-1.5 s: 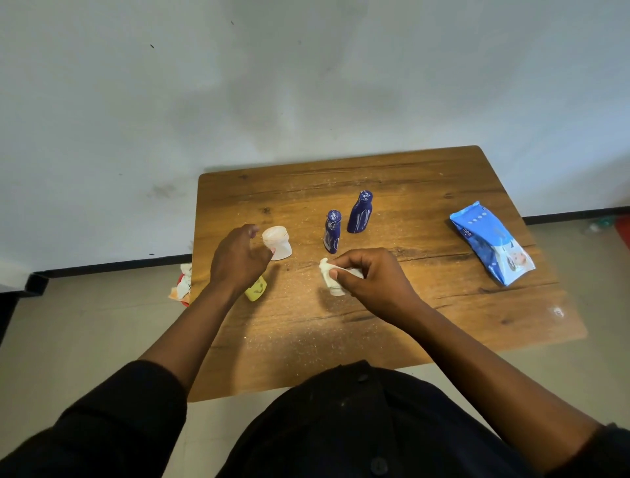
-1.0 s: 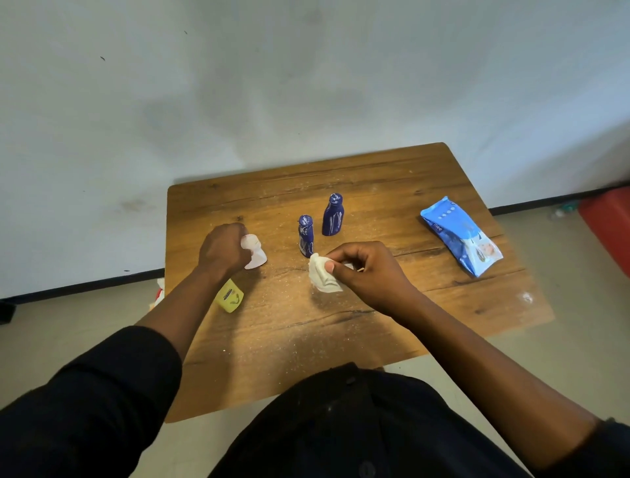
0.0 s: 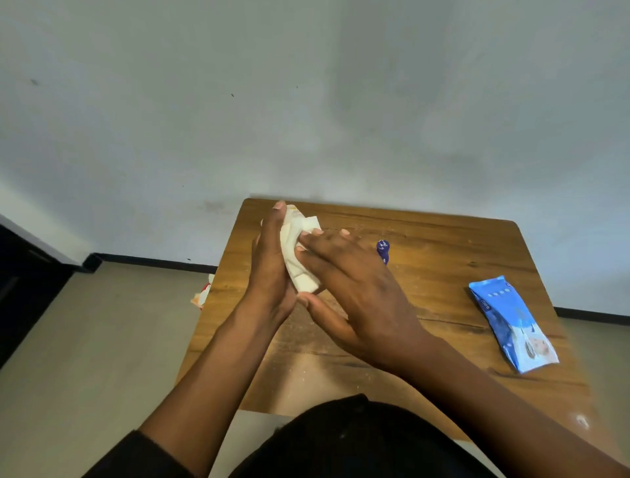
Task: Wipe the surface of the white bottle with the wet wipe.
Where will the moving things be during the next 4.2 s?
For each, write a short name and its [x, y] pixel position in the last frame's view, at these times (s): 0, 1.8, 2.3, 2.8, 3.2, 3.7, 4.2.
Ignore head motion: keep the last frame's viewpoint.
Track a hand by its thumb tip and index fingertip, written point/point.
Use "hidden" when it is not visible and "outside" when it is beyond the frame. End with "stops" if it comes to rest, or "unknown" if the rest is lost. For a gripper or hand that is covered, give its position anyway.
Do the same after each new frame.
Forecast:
white wet wipe: [298, 237] hidden [315, 197] [297, 231] [289, 186] [281, 193] [277, 206]
white bottle with gold band: [298, 258] hidden hidden [280, 207] [298, 242] [292, 244] [286, 249]

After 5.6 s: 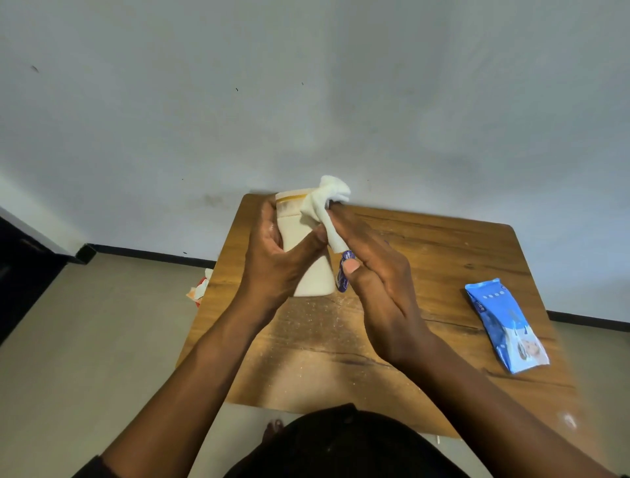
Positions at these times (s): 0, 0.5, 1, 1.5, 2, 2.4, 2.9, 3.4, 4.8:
white wet wipe: [327, 202] [349, 198] [346, 189] [309, 201] [344, 163] [323, 178] [333, 177] [343, 186] [384, 178]
white bottle with gold band: [303, 241] [315, 232] [316, 221] [321, 186] [318, 221] [312, 234] [316, 235] [321, 244] [334, 235]
left hand: [331, 227]/[302, 202] [345, 243]/[314, 193] [354, 242]/[324, 192] [343, 236]/[320, 194] [350, 232]/[321, 186] [336, 236]/[320, 199] [340, 239]/[324, 202] [344, 249]/[334, 213] [348, 260]/[345, 213]
right hand: [346, 254]/[333, 205] [359, 240]/[349, 198] [337, 259]/[339, 203] [328, 264]/[318, 209] [353, 219]/[351, 174] [349, 226]/[339, 186] [353, 224]/[343, 182] [354, 226]/[353, 203] [403, 177]/[391, 167]

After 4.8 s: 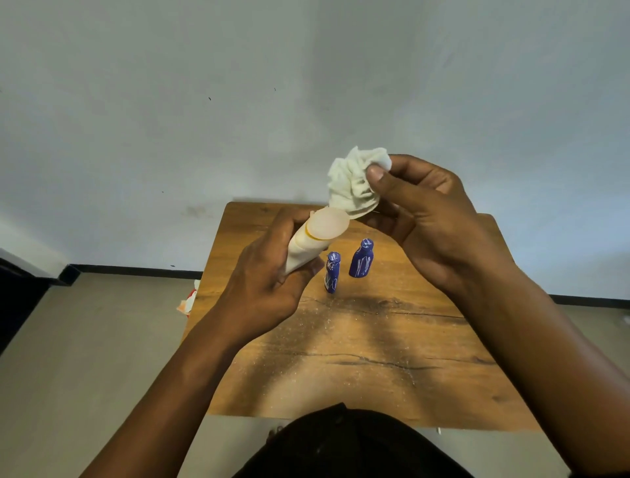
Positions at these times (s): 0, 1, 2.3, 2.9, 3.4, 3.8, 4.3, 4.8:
white wet wipe: [355, 180] [338, 222] hidden [344, 236] [277, 259] [308, 213] [308, 210] [317, 228]
white bottle with gold band: [311, 240] [304, 248] [306, 254] [298, 259] [271, 230] [291, 251] [304, 267] [299, 259]
left hand: [327, 264]/[319, 218] [325, 260]/[317, 217] [277, 223]/[331, 218] [268, 225]/[318, 232] [246, 207]/[295, 217] [273, 221]/[307, 214] [303, 237]/[329, 222] [294, 226]/[323, 225]
right hand: [373, 178]/[362, 169] [327, 220]/[322, 212] [302, 284]/[321, 214] [351, 222]/[347, 212] [277, 333]/[272, 282] [286, 278]/[292, 216] [286, 286]/[290, 211] [321, 261]/[307, 233]

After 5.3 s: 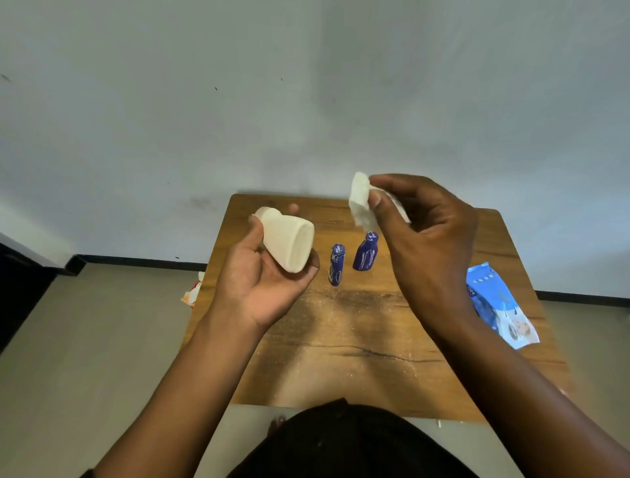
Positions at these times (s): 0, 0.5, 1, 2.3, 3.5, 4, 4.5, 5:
white wet wipe: [366, 201] [297, 253] [307, 221] [301, 218] [326, 247] [363, 282] [358, 271] [356, 273]
white bottle with gold band: [286, 239] [273, 247] [273, 250] [289, 246] [326, 275] [293, 232] [303, 255] [301, 263]
left hand: [263, 213]/[286, 214] [268, 211]/[305, 224] [271, 216]/[304, 223] [283, 212]/[327, 218] [327, 253]/[336, 244] [290, 229]/[271, 215] [299, 266]/[294, 253] [296, 276]/[293, 263]
right hand: [376, 194]/[376, 179] [308, 272]/[298, 264] [325, 238]/[316, 228] [316, 232]/[308, 220] [340, 259]/[335, 244] [376, 290]/[368, 276] [371, 278]/[362, 267] [369, 278]/[363, 267]

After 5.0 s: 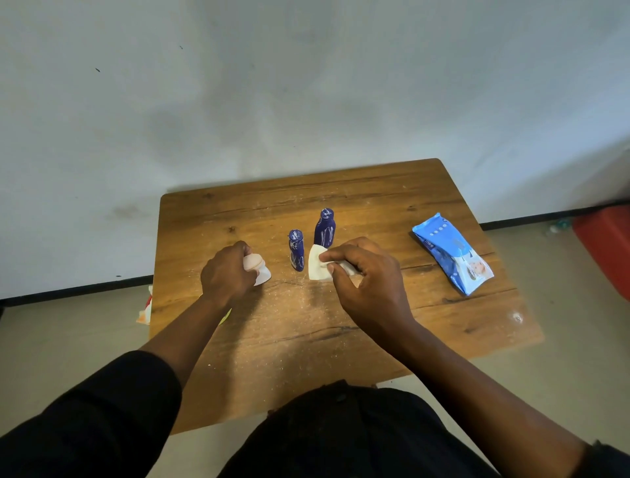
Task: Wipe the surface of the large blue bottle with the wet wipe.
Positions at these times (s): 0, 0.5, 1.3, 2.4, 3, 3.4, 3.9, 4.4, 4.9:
white wet wipe: [320, 263] [326, 263] [383, 253] [271, 200] [303, 198] [280, 195] [262, 194] [314, 227] [314, 218]
white bottle with gold band: [257, 269] [268, 280] stops
large dark blue bottle: [296, 250] [296, 250] [328, 252] [259, 223] [288, 230] [273, 225] [296, 211] [267, 225] [264, 225]
left hand: [256, 274]/[250, 260] [295, 254]/[280, 227] [314, 245]/[316, 231] [256, 234]/[240, 202] [268, 240]/[254, 202] [267, 236]/[252, 200] [245, 215]/[228, 195] [238, 226]/[225, 213] [228, 221]/[224, 219]
right hand: [334, 265]/[325, 255] [342, 266]/[335, 253] [393, 242]/[386, 232] [300, 245]/[283, 196] [327, 220]/[312, 192] [295, 258]/[283, 200] [279, 267]/[261, 209] [331, 237]/[325, 220] [328, 236]/[322, 217]

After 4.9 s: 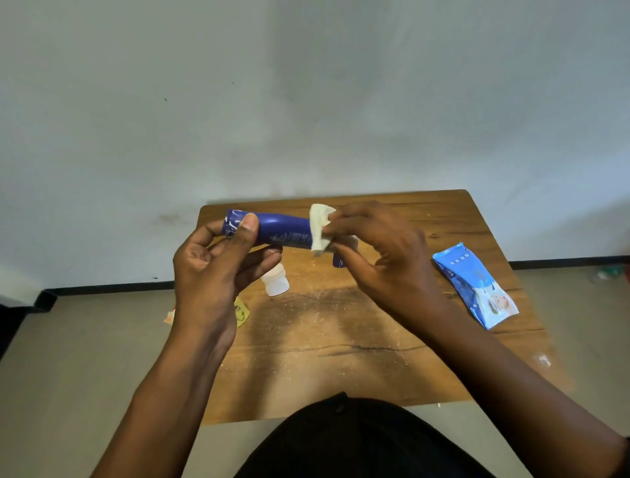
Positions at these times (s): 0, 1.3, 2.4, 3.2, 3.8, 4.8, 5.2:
white wet wipe: [323, 227] [319, 243] [243, 229] [261, 192] [252, 216] [251, 268] [259, 209]
large dark blue bottle: [281, 230] [289, 254] [234, 233] [268, 260] [263, 260] [244, 226] [272, 254]
left hand: [249, 222]/[247, 222] [230, 212]/[278, 225] [208, 203]/[250, 208] [243, 216]/[291, 218] [238, 206]/[274, 211] [218, 189]/[266, 212] [260, 200]/[289, 217]
right hand: [334, 244]/[330, 226] [328, 266]/[324, 251] [260, 340]/[246, 244] [250, 283]/[273, 187] [256, 315]/[264, 221] [272, 344]/[260, 281] [277, 264]/[267, 219]

